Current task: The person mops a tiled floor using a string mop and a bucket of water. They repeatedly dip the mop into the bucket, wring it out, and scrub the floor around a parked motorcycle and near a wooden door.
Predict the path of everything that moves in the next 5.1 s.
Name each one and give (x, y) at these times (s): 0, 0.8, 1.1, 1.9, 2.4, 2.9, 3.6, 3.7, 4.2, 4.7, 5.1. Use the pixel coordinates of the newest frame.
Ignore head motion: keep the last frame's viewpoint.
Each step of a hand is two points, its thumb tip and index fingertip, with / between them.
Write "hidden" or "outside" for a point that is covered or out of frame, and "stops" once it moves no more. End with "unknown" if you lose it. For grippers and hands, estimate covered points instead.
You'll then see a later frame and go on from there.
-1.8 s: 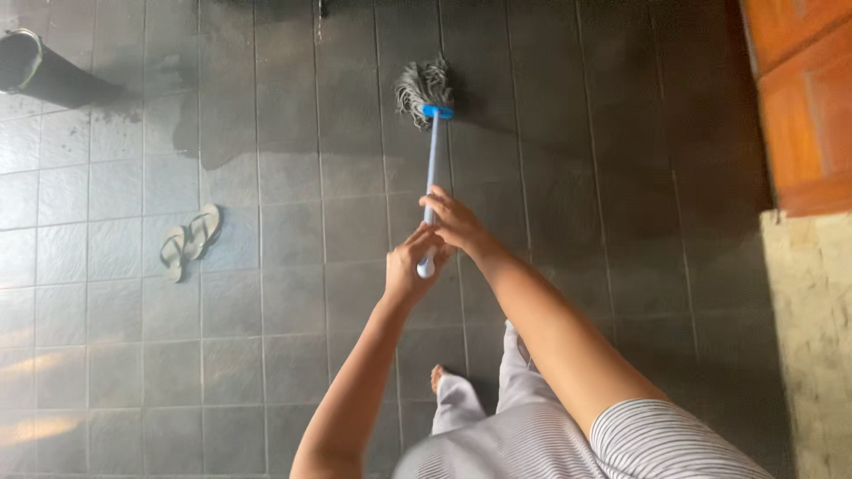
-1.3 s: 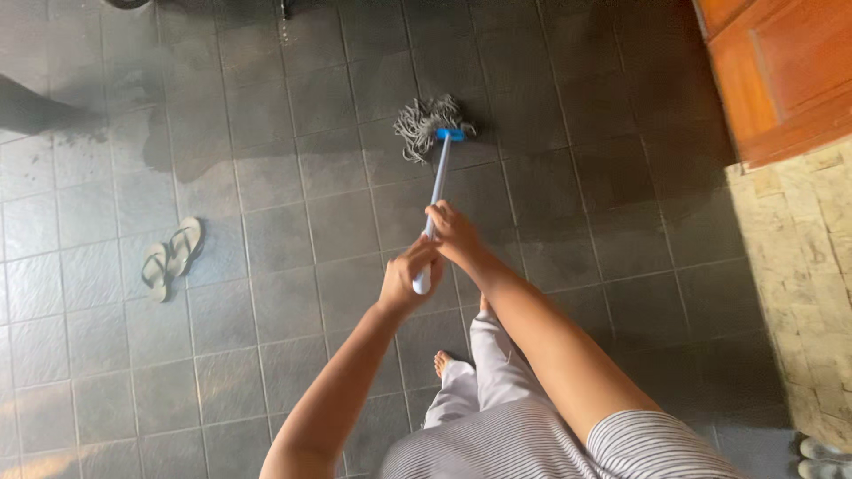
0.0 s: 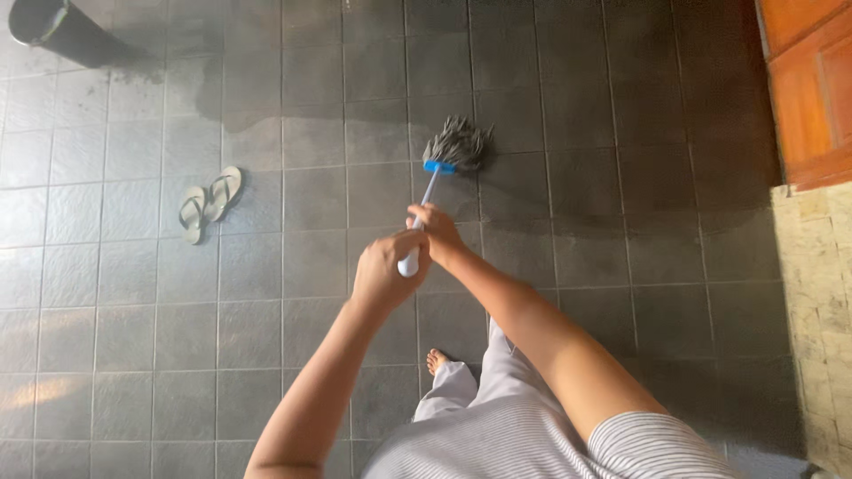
string mop with blue clamp and pale handle: (429, 193) (385, 129) (382, 141) (443, 232) (567, 220) (617, 228) (424, 230) (436, 229) (639, 251) (652, 237) (495, 216)
left hand: (425, 250)/(425, 244) (407, 196)/(408, 191) (397, 188)/(397, 185) (447, 256)/(444, 254) (561, 283)/(566, 278) (584, 275)/(587, 269) (457, 259)/(457, 252) (461, 264)/(458, 262) (622, 284)/(625, 279) (636, 286)/(640, 278) (510, 273)/(511, 269)
right hand: (407, 222)/(412, 209) (443, 225)/(449, 193) (430, 216)/(433, 187) (412, 245)/(414, 236) (525, 240)/(534, 241) (553, 241)/(563, 238) (403, 233)/(400, 231) (408, 239)/(409, 227) (586, 256)/(590, 255) (591, 249)/(611, 235) (463, 243)/(470, 222)

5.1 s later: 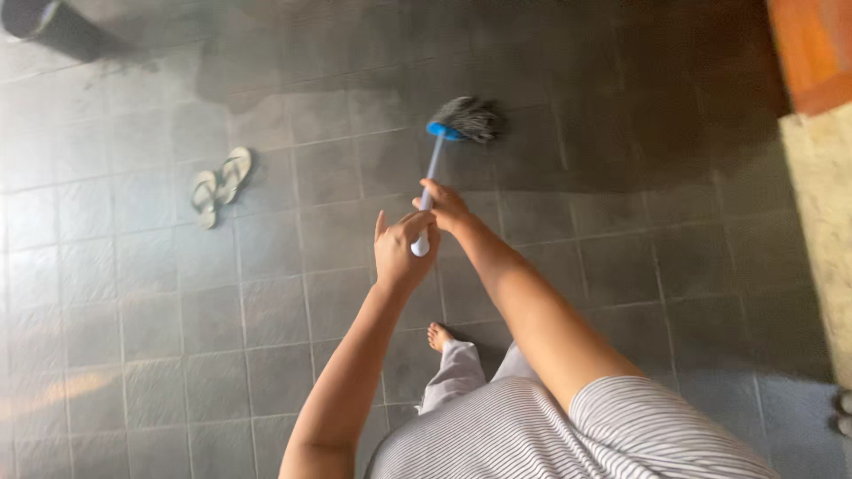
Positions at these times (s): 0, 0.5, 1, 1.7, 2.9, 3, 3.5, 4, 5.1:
string mop with blue clamp and pale handle: (433, 166) (327, 163) (330, 62) (356, 142) (445, 197) (470, 212) (473, 156) (445, 162) (461, 175)
left hand: (431, 224)/(433, 220) (317, 220)/(320, 213) (325, 132)/(327, 123) (278, 153)/(286, 151) (375, 164)/(382, 166) (402, 182)/(409, 185) (426, 180)/(433, 179) (436, 169)/(440, 172) (474, 170)/(477, 169)
right hand: (413, 201)/(423, 179) (327, 203)/(334, 196) (362, 147)/(352, 112) (325, 171)/(338, 167) (410, 192)/(419, 190) (429, 205)/(437, 206) (419, 153)/(427, 162) (401, 164)/(406, 167) (422, 171)/(429, 160)

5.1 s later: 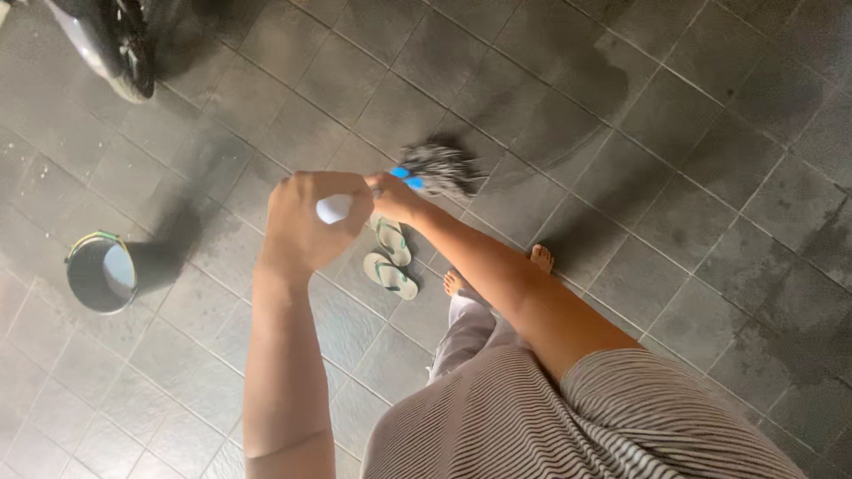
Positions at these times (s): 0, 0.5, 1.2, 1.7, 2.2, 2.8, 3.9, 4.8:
string mop with blue clamp and pale handle: (383, 185) (342, 178) (559, 176) (418, 184) (304, 181) (276, 195) (186, 210) (313, 183)
left hand: (362, 198)/(366, 191) (367, 210)/(371, 199) (522, 191)/(526, 186) (393, 183)/(392, 179) (331, 216)/(316, 208) (181, 201)/(200, 202) (124, 269)/(125, 261) (211, 224)/(228, 218)
right hand: (365, 205)/(362, 190) (342, 201)/(341, 196) (508, 179)/(513, 179) (389, 180)/(395, 179) (314, 195)/(310, 190) (296, 186)/(311, 183) (228, 215)/(235, 209) (311, 176)/(319, 171)

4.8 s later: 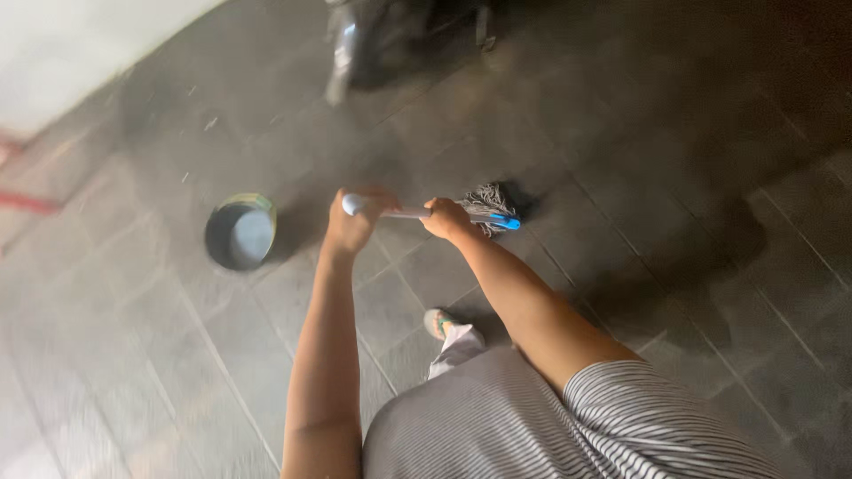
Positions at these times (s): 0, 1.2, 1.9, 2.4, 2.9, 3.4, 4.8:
string mop with blue clamp and pale handle: (439, 216) (692, 164) (794, 74) outside outside outside (768, 308)
left hand: (387, 200)/(395, 203) (730, 214)/(733, 185) (776, 102)/(759, 100) outside outside outside (840, 311)/(813, 318)
right hand: (424, 215)/(429, 216) (650, 182)/(668, 170) outside outside outside outside (764, 330)/(736, 309)

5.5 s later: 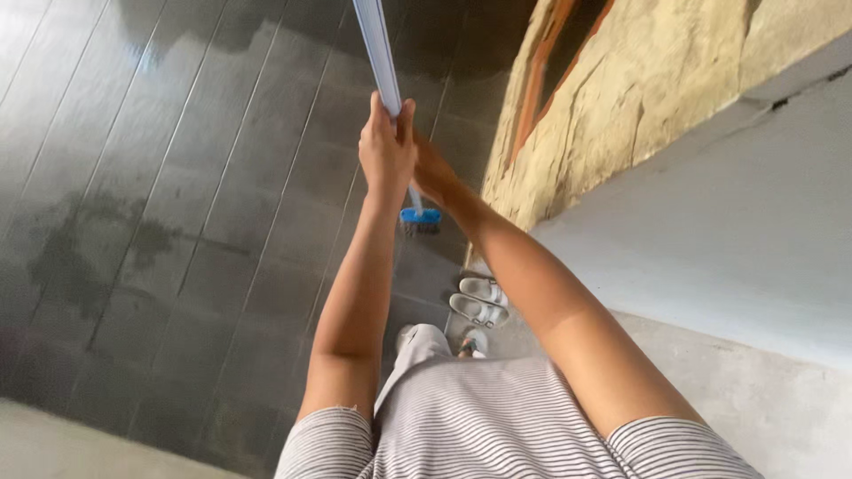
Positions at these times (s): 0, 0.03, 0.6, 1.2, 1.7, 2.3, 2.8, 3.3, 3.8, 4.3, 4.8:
string mop with blue clamp and pale handle: (394, 112) (390, 106) outside outside outside outside outside outside outside outside outside
left hand: (408, 108)/(395, 111) (404, 101)/(390, 104) outside outside outside outside outside outside outside outside outside
right hand: (389, 170)/(389, 148) (386, 160)/(386, 142) (339, 35)/(342, 18) outside outside outside outside outside outside outside outside

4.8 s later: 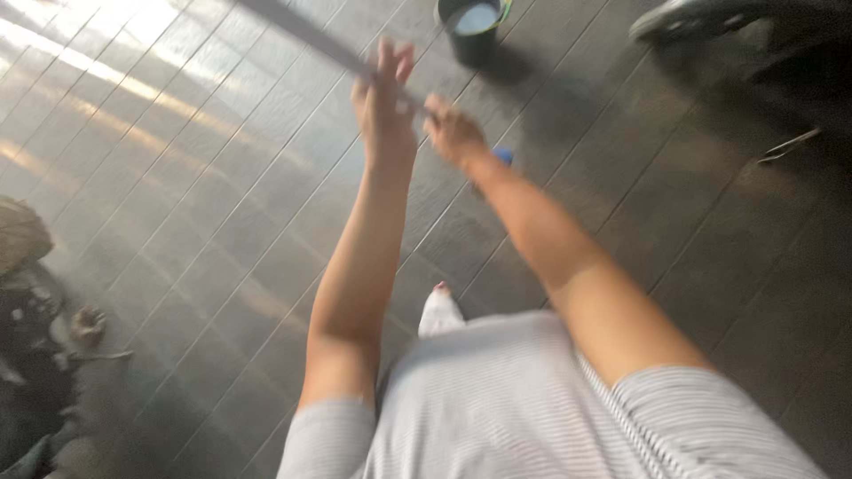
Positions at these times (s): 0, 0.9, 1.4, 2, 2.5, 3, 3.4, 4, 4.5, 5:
string mop with blue clamp and pale handle: (410, 100) (448, 95) (473, 127) (593, 145) (572, 172) (641, 131) (559, 112) (477, 170) (465, 237) (458, 257)
left hand: (391, 60)/(392, 40) (461, 76)/(460, 76) (495, 108)/(494, 118) (680, 72)/(666, 68) (591, 184)/(589, 173) (594, 155)/(602, 98) (573, 130)/(569, 118) (449, 133)/(481, 107) (513, 124)/(543, 143) (525, 160)/(560, 163)
right hand: (429, 115)/(433, 101) (492, 148)/(508, 113) (517, 192)/(527, 167) (570, 130)/(590, 112) (551, 192)/(565, 165) (632, 113)/(635, 109) (616, 94)/(656, 36) (534, 155)/(535, 152) (531, 192)/(531, 173) (590, 181)/(542, 160)

